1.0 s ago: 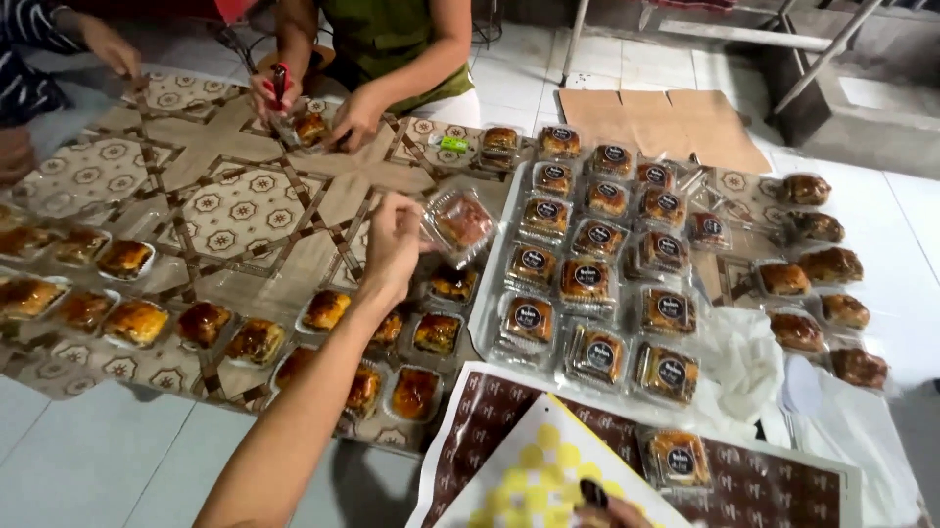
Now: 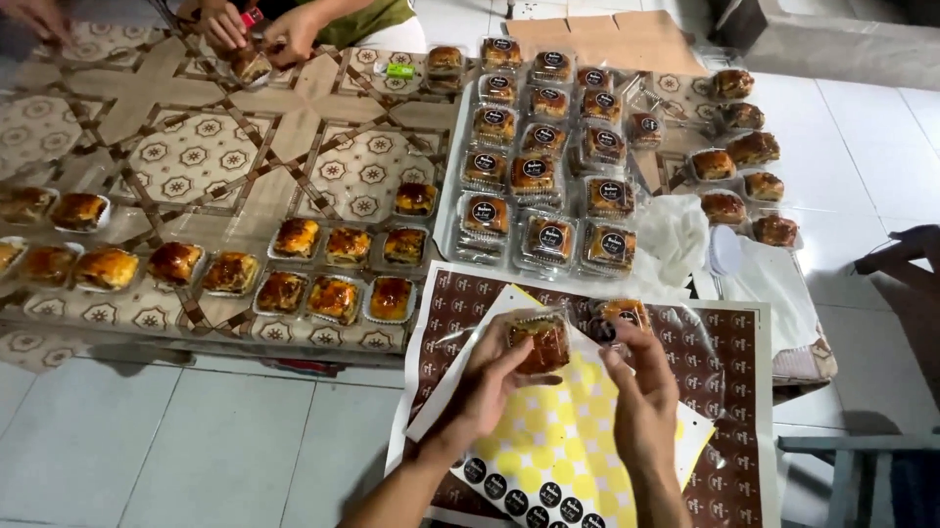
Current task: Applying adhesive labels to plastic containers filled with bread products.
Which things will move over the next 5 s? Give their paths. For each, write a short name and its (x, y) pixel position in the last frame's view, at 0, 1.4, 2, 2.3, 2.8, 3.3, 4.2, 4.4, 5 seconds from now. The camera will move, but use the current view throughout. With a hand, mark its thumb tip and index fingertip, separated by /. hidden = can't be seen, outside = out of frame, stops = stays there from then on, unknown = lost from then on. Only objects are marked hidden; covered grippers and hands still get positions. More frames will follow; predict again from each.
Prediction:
clear plastic container with bread: (538, 342) (551, 353) (538, 348) (549, 334) (528, 291) (643, 43) (598, 65) stops
clear plastic container with bread: (444, 60) (444, 60) (444, 60) (444, 60) (444, 60) (444, 60) (444, 60) (446, 58) (425, 39)
round black label: (602, 331) (556, 347) (541, 356) (549, 337) (529, 292) (647, 39) (600, 60) stops
left hand: (534, 348)/(537, 324) (553, 351)/(549, 321) (543, 338)/(540, 320) (532, 325)/(542, 311) (509, 298)/(499, 265) (447, 271)/(451, 254) (425, 69)/(426, 75) (420, 73)/(423, 76) (390, 46)/(396, 46)
right hand: (603, 360)/(621, 336) (566, 361)/(566, 361) (551, 354)/(560, 345) (559, 344)/(567, 322) (548, 298)/(550, 281) (661, 50)/(685, 27) (616, 64)/(634, 60) (629, 57)/(647, 57) (670, 78)/(681, 67)

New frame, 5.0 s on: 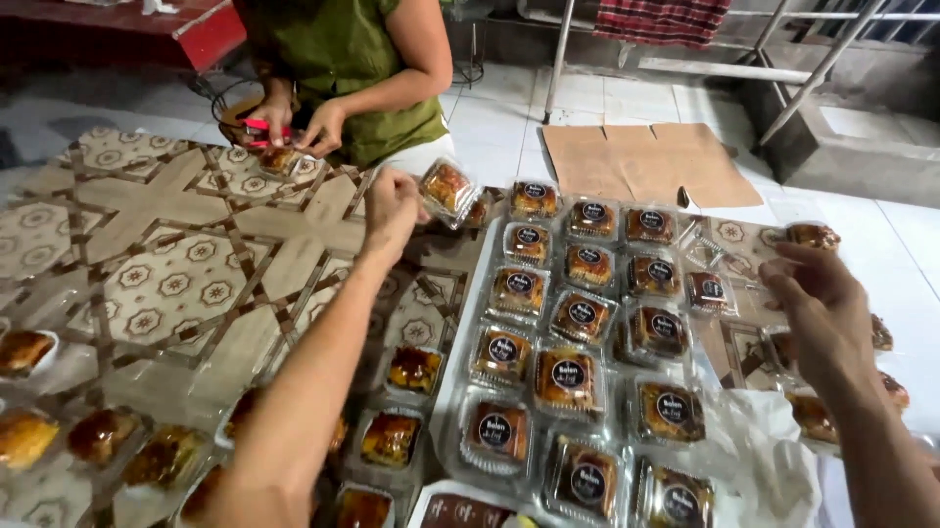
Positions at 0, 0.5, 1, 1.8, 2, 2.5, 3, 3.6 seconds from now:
clear plastic container with bread: (446, 189) outside outside outside stops
left hand: (408, 189)/(414, 190) outside outside outside outside outside outside outside
right hand: (762, 271)/(773, 254) outside outside outside outside outside outside outside

